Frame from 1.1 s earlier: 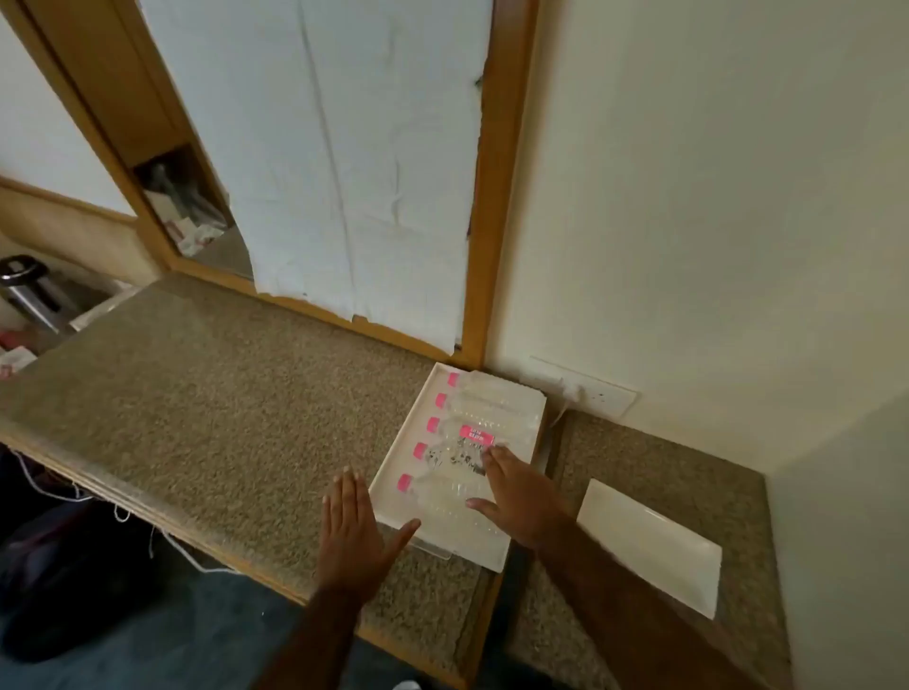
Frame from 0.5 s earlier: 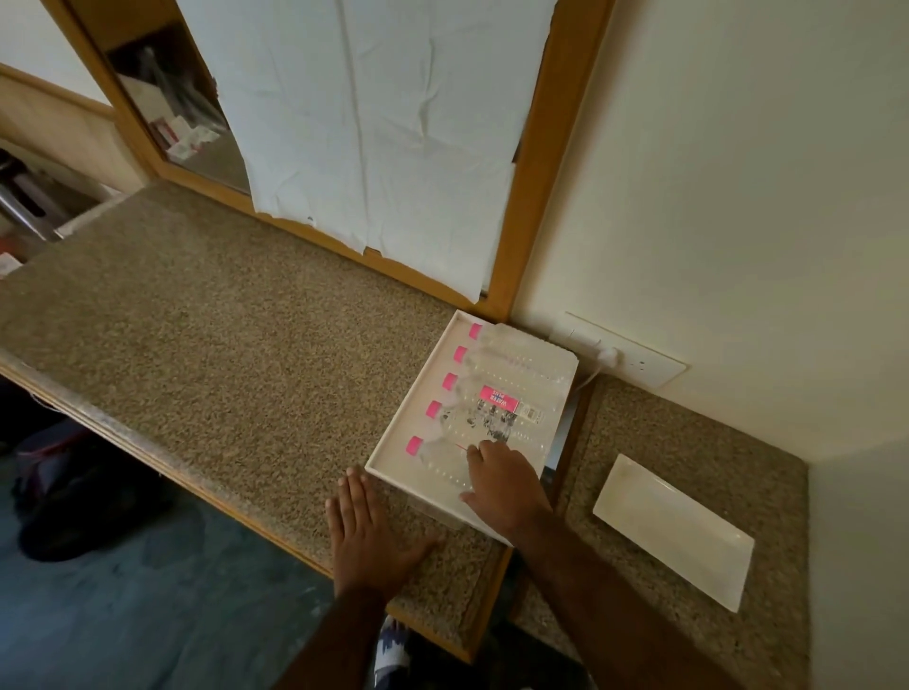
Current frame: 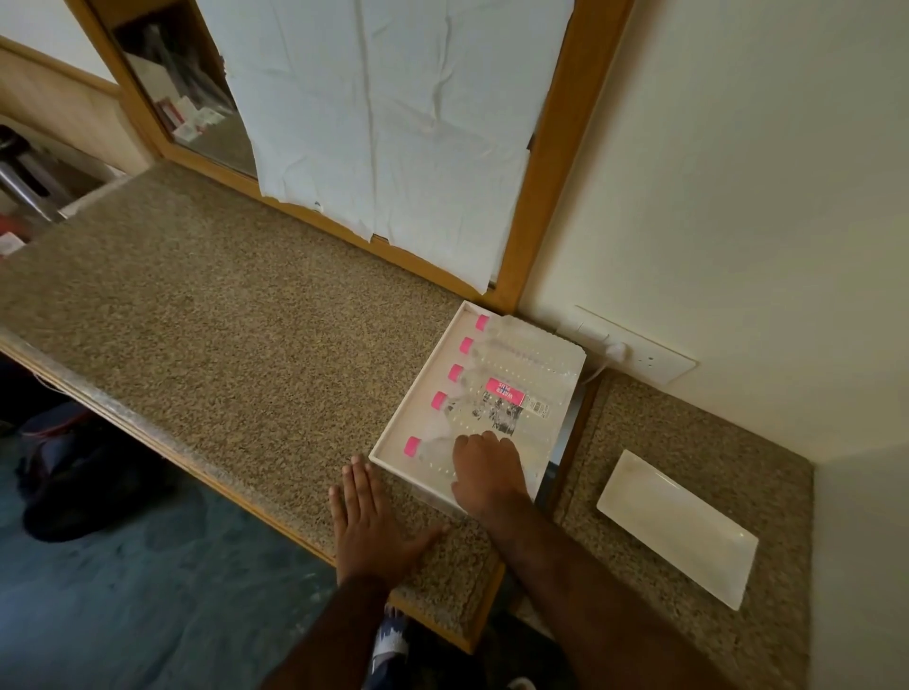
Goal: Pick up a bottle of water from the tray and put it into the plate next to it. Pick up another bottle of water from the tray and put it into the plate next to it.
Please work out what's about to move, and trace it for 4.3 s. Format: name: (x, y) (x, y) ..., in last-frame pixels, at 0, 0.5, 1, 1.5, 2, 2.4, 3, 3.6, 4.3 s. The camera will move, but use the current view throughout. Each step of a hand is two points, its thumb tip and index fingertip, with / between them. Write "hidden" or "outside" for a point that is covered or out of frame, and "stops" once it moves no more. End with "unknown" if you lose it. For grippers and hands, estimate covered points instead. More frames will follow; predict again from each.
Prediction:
clear water bottle with pink cap: (452, 462) (479, 440) (638, 452) (789, 508) (777, 533) (768, 542) (751, 545) (760, 543) (760, 543)
left hand: (447, 523)/(366, 464) (447, 525)/(364, 462) (564, 525)/(510, 413) (652, 605)/(608, 492) (655, 632)/(605, 527) (649, 633)/(603, 541) (641, 635)/(596, 543) (662, 581)/(616, 474) (490, 436)/(420, 362)
right hand: (460, 479)/(465, 456) (474, 471)/(500, 424) (629, 472)/(652, 435) (781, 527)/(814, 486) (759, 555)/(789, 517) (749, 562)/(783, 524) (740, 570)/(770, 528) (816, 504)/(905, 461) (532, 410)/(575, 346)

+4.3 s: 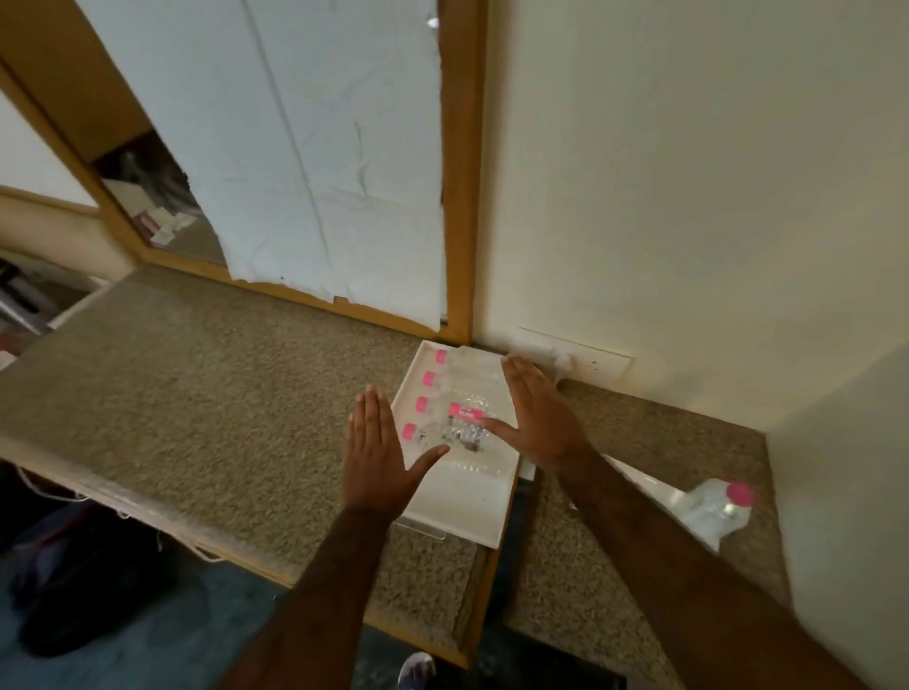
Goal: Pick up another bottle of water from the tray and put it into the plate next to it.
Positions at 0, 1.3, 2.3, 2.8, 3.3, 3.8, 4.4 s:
clear water bottle with pink cap: (456, 445) (447, 447) (536, 403) (633, 437) (635, 463) (633, 475) (642, 476)
left hand: (445, 447)/(378, 395) (416, 541)/(339, 498) (512, 490)/(446, 408) (608, 579)/(559, 461) (629, 610)/(568, 500) (621, 624)/(568, 518) (613, 599)/(566, 509)
right hand: (476, 417)/(508, 358) (445, 470)/(458, 441) (524, 423)/(537, 394) (621, 458)/(641, 432) (619, 484)/(640, 451) (620, 497)/(640, 461) (617, 484)/(673, 445)

